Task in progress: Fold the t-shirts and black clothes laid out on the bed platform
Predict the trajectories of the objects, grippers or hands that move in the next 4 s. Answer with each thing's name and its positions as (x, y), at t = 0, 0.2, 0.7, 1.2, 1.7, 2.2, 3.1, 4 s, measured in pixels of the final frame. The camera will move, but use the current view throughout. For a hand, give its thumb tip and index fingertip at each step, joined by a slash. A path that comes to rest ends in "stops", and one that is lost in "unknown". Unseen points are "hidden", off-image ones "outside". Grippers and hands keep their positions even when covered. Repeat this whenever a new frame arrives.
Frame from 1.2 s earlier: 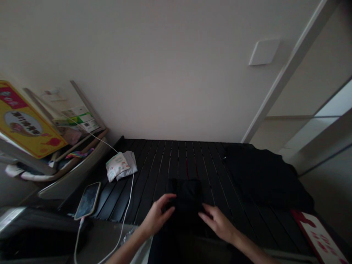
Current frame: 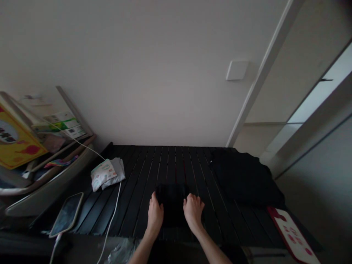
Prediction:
small black garment: (173, 204) (179, 200) (234, 181) (244, 176) stops
white patterned t-shirt: (103, 175) (103, 175) (103, 175) (103, 175) (103, 175) (101, 173) (172, 195) (182, 197)
left hand: (158, 204)/(156, 192) (167, 200)/(165, 187) (226, 179)/(218, 163) (209, 194)/(204, 177) (140, 184)/(138, 177) (110, 183)/(112, 179) (180, 206)/(177, 193) (188, 192)/(189, 191)
right hand: (188, 199)/(188, 199) (194, 193)/(191, 192) (252, 171)/(251, 171) (215, 187)/(218, 177) (197, 197)/(201, 185) (197, 196)/(201, 186) (199, 196)/(202, 186) (194, 196)/(196, 185)

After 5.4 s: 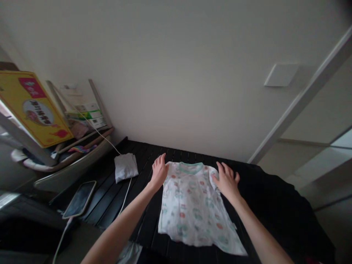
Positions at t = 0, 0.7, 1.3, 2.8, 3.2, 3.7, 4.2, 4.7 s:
white patterned t-shirt: (194, 205) (192, 200) (191, 203) (187, 208) (183, 206) (177, 206) (176, 205) (178, 202)
left hand: (167, 166)/(166, 157) (177, 196)/(176, 183) (166, 181)/(165, 174) (186, 197)/(187, 183) outside/(217, 233) (202, 249)/(195, 218) (178, 237)/(182, 213) (160, 225)/(166, 208)
right hand: (215, 175)/(217, 167) (195, 212)/(201, 200) (149, 261)/(154, 225) (204, 200)/(210, 190) (205, 193)/(206, 186) (187, 181)/(191, 173) (186, 199)/(184, 193) (170, 241)/(166, 231)

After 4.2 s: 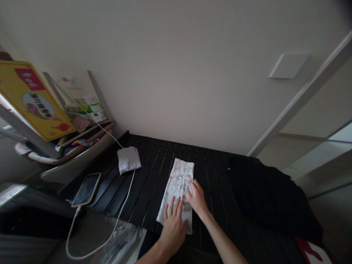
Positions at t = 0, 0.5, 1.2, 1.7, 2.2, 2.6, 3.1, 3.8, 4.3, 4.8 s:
white patterned t-shirt: (178, 194) (181, 191) (181, 210) (181, 193) (180, 193) (181, 192) (214, 190) (287, 200) stops
left hand: (181, 222)/(184, 201) (164, 212)/(169, 197) (165, 251)/(173, 250) (172, 185)/(170, 171) (171, 195)/(170, 185) (175, 192)/(174, 183) (218, 197)/(217, 186) (228, 204)/(226, 183) (150, 177)/(148, 170) (142, 162)/(142, 156)
right hand: (188, 189)/(186, 183) (174, 225)/(170, 216) (196, 252)/(188, 251) (187, 187)/(191, 175) (191, 195)/(192, 188) (194, 194)/(193, 195) (237, 194)/(231, 193) (237, 200)/(240, 188) (218, 204)/(222, 193) unknown

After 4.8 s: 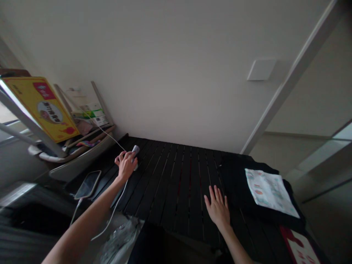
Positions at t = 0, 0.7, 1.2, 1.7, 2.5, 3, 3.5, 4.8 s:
grey t-shirt: (130, 158) (186, 198) (179, 196) (179, 197) (180, 212) (191, 209) (180, 201) (182, 181)
left hand: (136, 158)/(137, 153) (178, 202)/(184, 188) (155, 166)/(155, 163) (176, 198)/(179, 187) (201, 251)/(206, 246) (191, 200)/(193, 197) (151, 182)/(151, 181) (171, 165)/(173, 161)

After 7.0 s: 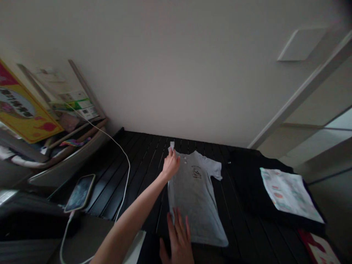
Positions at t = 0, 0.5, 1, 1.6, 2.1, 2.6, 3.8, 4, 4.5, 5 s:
grey t-shirt: (194, 196) (198, 195) (193, 203) (192, 200) (182, 194) (182, 193) (189, 201) (190, 197) (188, 192) (187, 190)
left hand: (179, 157)/(176, 150) (194, 176)/(191, 165) (192, 181)/(190, 169) (228, 246)/(218, 221) (201, 219)/(192, 207) (199, 251)/(195, 216) (187, 188)/(183, 175) (187, 184)/(181, 168) (182, 190)/(182, 179) (179, 181)/(182, 171)
right hand: (161, 238)/(169, 215) (175, 241)/(179, 213) (210, 182)/(216, 175) (214, 184)/(217, 174) (191, 168)/(193, 156) (187, 186)/(188, 174) (197, 205)/(197, 200) (195, 194)/(204, 179) (193, 197)/(194, 185) (198, 183)/(195, 178)

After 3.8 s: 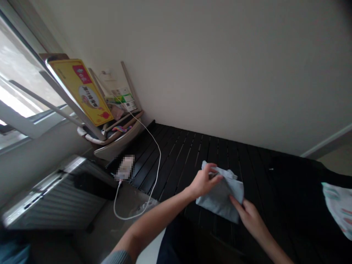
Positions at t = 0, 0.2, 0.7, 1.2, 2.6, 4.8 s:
small black garment: (327, 219) (327, 219) (327, 219) (327, 219) hidden (213, 151)
white patterned t-shirt: (340, 208) (340, 208) (340, 208) (340, 208) hidden (237, 157)
grey t-shirt: (221, 194) (222, 191) (218, 186) (217, 184) outside (235, 179)
pile of black clothes: (300, 191) (300, 191) (300, 191) (300, 191) (300, 191) (201, 138)
left hand: (221, 180)/(216, 168) (220, 178)/(214, 161) (212, 183)/(212, 173) (209, 174)/(213, 166) (338, 212)/(329, 184) (215, 172)/(206, 156)
right hand: (231, 199)/(228, 196) (227, 189)/(238, 177) (223, 192)/(225, 181) (230, 180)/(226, 174) outside (237, 176)/(222, 173)

